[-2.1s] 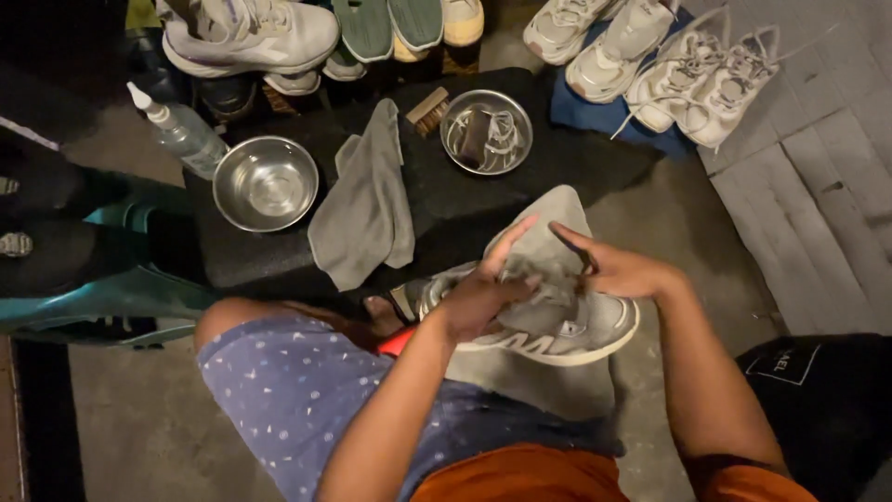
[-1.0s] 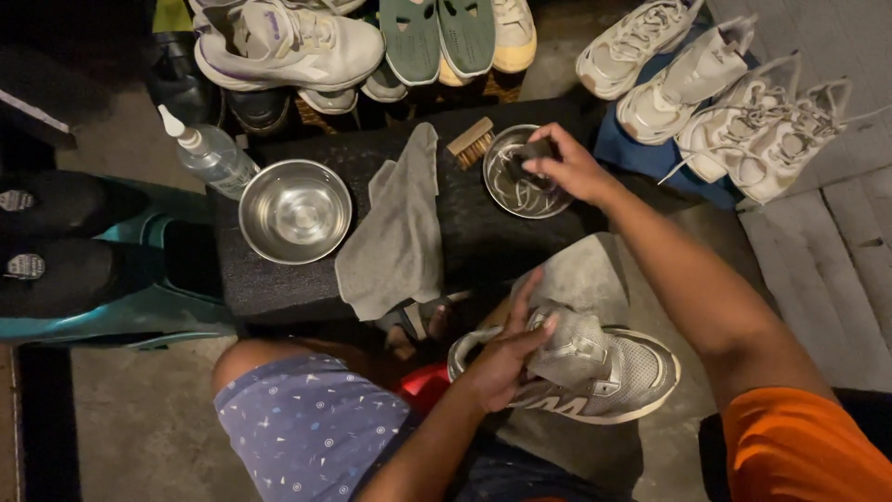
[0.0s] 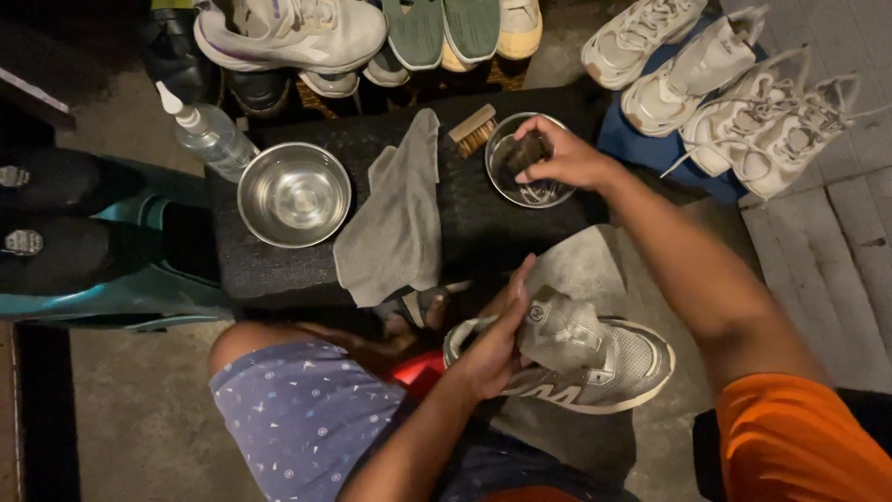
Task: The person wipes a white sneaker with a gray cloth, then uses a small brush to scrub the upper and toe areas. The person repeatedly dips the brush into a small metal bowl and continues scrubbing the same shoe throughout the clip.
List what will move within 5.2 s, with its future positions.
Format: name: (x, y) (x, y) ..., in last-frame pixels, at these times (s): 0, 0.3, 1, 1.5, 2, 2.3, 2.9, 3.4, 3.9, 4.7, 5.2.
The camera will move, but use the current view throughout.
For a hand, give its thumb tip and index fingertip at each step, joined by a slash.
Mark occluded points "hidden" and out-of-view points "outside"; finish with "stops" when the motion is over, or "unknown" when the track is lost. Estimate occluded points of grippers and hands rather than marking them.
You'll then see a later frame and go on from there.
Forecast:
gray and white mesh sneaker: (564, 360) (566, 360) (563, 362) (561, 360) (563, 365) (563, 366) (563, 372) (562, 376) (565, 380) stops
dark wooden brush with black bristles: (524, 153) (517, 160) (513, 163) (512, 160) (517, 157) (516, 164) (551, 152) (540, 163) (544, 147) (548, 157) (549, 160)
left hand: (525, 285)/(529, 255) (523, 285)/(531, 258) (522, 283)/(533, 257) (519, 285)/(527, 252) (546, 318)/(526, 257) (549, 321)/(535, 259) (551, 332)/(549, 281) (548, 327)/(540, 278) (552, 338)/(555, 298) (553, 353)/(579, 338) (548, 349)/(581, 342)
right hand: (521, 181)/(518, 138) (514, 187)/(527, 124) (525, 199)/(506, 136) (520, 195)/(508, 136) (519, 189)/(517, 124) (520, 197)/(513, 135) (538, 134)/(540, 116) (527, 141)/(541, 125) (546, 112)/(551, 111) (537, 116)/(552, 114) (543, 115)/(561, 114)

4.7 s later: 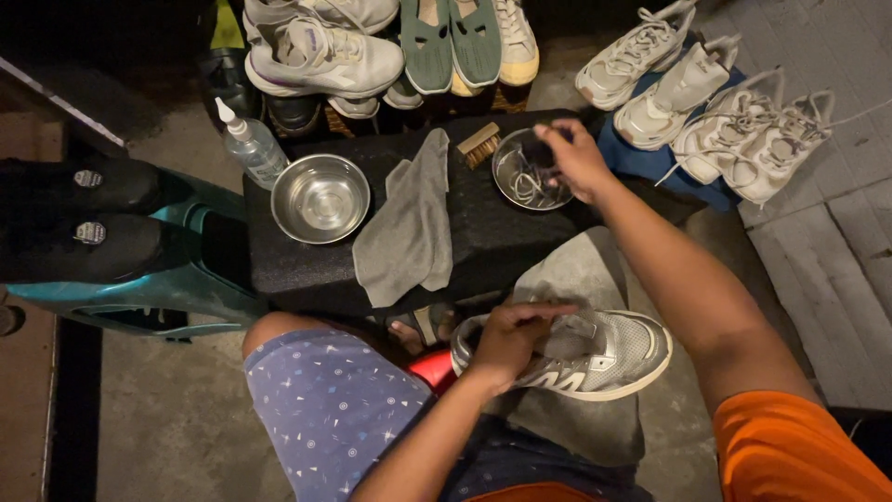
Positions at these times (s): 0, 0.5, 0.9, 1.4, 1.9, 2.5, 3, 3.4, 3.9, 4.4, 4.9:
gray and white mesh sneaker: (567, 351) (569, 354) (569, 358) (575, 360) (548, 358) stops
dark wooden brush with black bristles: (544, 153) (544, 155) (553, 149) (642, 210) (594, 376) (585, 347) (570, 375) (611, 342) (612, 338) (618, 332) (639, 319)
left hand: (554, 324)/(576, 308) (549, 323)/(580, 314) (553, 326)/(557, 276) (562, 326)/(538, 271) (539, 311)/(553, 293) (544, 318)/(562, 304) (546, 321)/(560, 302) (545, 318)/(562, 304) stops
right hand: (534, 125)/(549, 126) (540, 124)/(557, 126) (537, 132)/(565, 120) (694, 182)/(610, 197) (562, 423)/(586, 348) (549, 380)/(570, 328) (533, 411)/(552, 365) (565, 362)/(610, 316) (570, 358)/(617, 310) (579, 347)/(625, 302) (597, 332)/(646, 285)

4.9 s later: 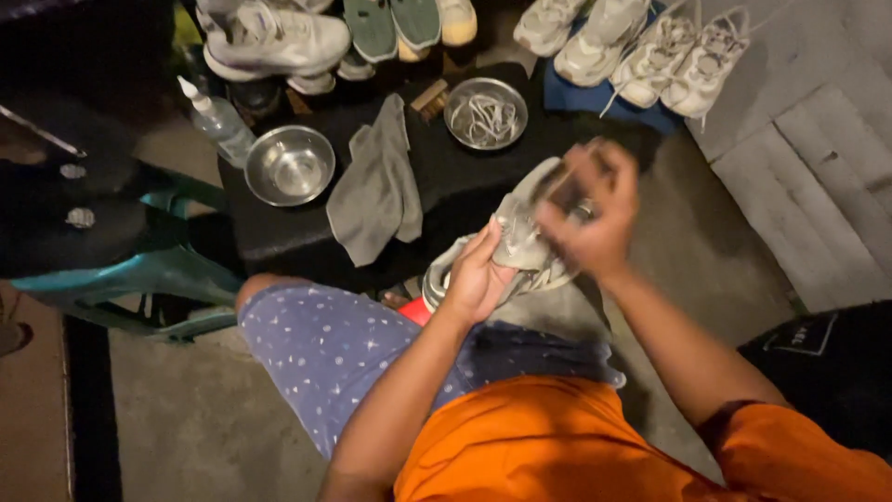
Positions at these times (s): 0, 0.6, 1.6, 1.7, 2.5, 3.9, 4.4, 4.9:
gray and white mesh sneaker: (510, 258) (507, 263) (521, 247) (518, 252) (515, 241) stops
dark wooden brush with black bristles: (571, 188) (541, 238) (520, 101) (502, 110) (469, 108) (476, 80) (506, 66) (512, 63)
left hand: (496, 224)/(514, 211) (507, 223)/(528, 221) (496, 222)/(505, 211) (509, 235)/(503, 233) (495, 214)/(502, 208) (491, 218)/(497, 206) (493, 199)/(501, 208) (487, 194)/(504, 194)
right hand: (539, 209)/(572, 156) (518, 278)/(519, 224) (521, 88)/(525, 87) (487, 106)/(497, 87) (477, 135)/(451, 90) (486, 101)/(475, 50) (520, 16)/(523, 62) (538, 16)/(507, 64)

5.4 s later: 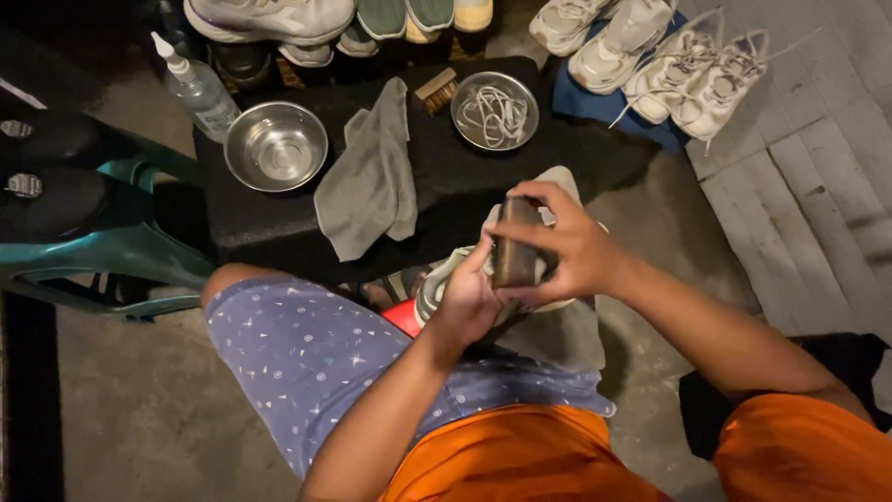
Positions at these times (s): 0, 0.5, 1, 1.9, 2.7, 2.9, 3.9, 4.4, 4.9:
gray and white mesh sneaker: (496, 279) (502, 275) (502, 285) (510, 289) stops
dark wooden brush with black bristles: (517, 243) (522, 279) (530, 283) (568, 235) (549, 272) (579, 235) stops
left hand: (492, 230)/(525, 234) (501, 230)/(536, 239) (511, 242)/(531, 262) (516, 239)/(535, 246) (520, 238)/(543, 253) stops
right hand: (499, 295)/(492, 226) (502, 326)/(496, 272) (500, 329)/(503, 275) (530, 262)/(562, 210) (517, 299)/(540, 243) (542, 256)/(573, 208) stops

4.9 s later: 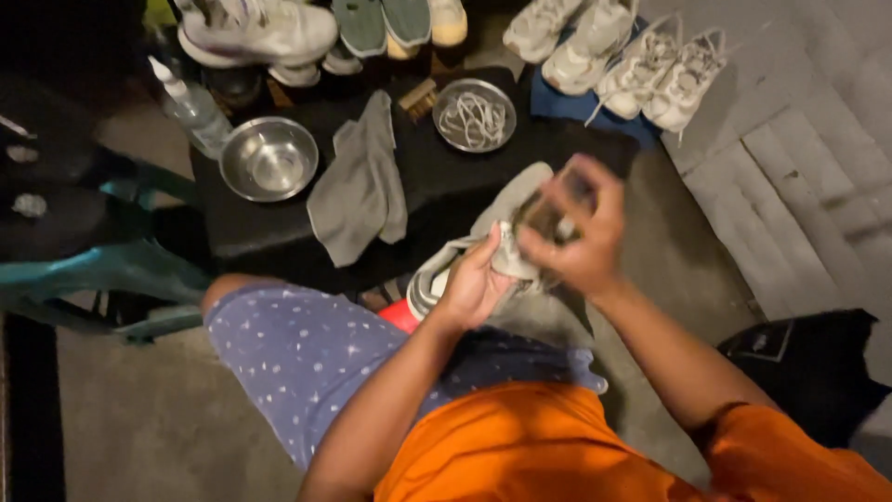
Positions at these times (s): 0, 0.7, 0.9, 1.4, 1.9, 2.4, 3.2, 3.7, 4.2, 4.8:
dark wooden brush with black bristles: (557, 209) (579, 187) (539, 238) (545, 237) (537, 245) (567, 224) (561, 240) (525, 267) (522, 282) (511, 283)
right hand: (521, 231)/(546, 183) (596, 181)/(587, 149) (506, 276)/(532, 211) (509, 272)/(544, 217) (498, 281)/(529, 224) (532, 245)/(566, 201) (519, 264)/(551, 218) (492, 312)/(503, 263) (491, 322)/(494, 279) (498, 336)/(489, 286)

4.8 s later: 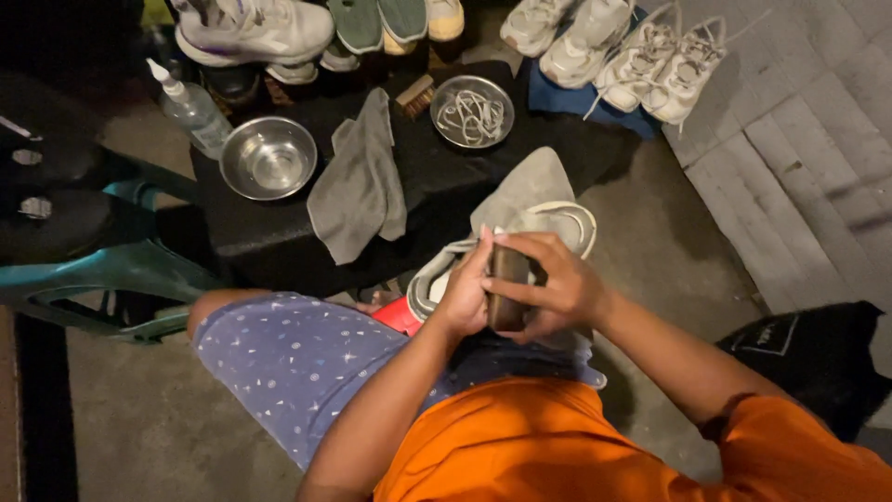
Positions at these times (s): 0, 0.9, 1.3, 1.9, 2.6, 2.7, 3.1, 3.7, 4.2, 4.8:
gray and white mesh sneaker: (493, 266) (495, 269) (490, 265) (502, 265) (513, 262) (515, 256) (501, 242) (493, 230) stops
dark wooden brush with black bristles: (507, 286) (544, 216) (518, 267) (561, 183) (512, 116) (492, 94) (454, 109) (459, 109) (455, 113) (457, 97)
left hand: (486, 237)/(513, 243) (486, 226)/(516, 226) (484, 233)/(514, 244) (476, 228)/(509, 220) (509, 230)/(512, 226) (517, 233)/(516, 231) (508, 228)/(510, 220) (505, 214)/(507, 214) stops
right hand: (494, 338)/(485, 288) (508, 254)/(527, 202) (493, 316)/(494, 260) (577, 175)/(565, 151) (519, 79)/(505, 93) (502, 53)/(487, 80) (463, 107)/(451, 86) (470, 133)/(439, 89) (467, 140)/(438, 92) (462, 124)/(443, 70)

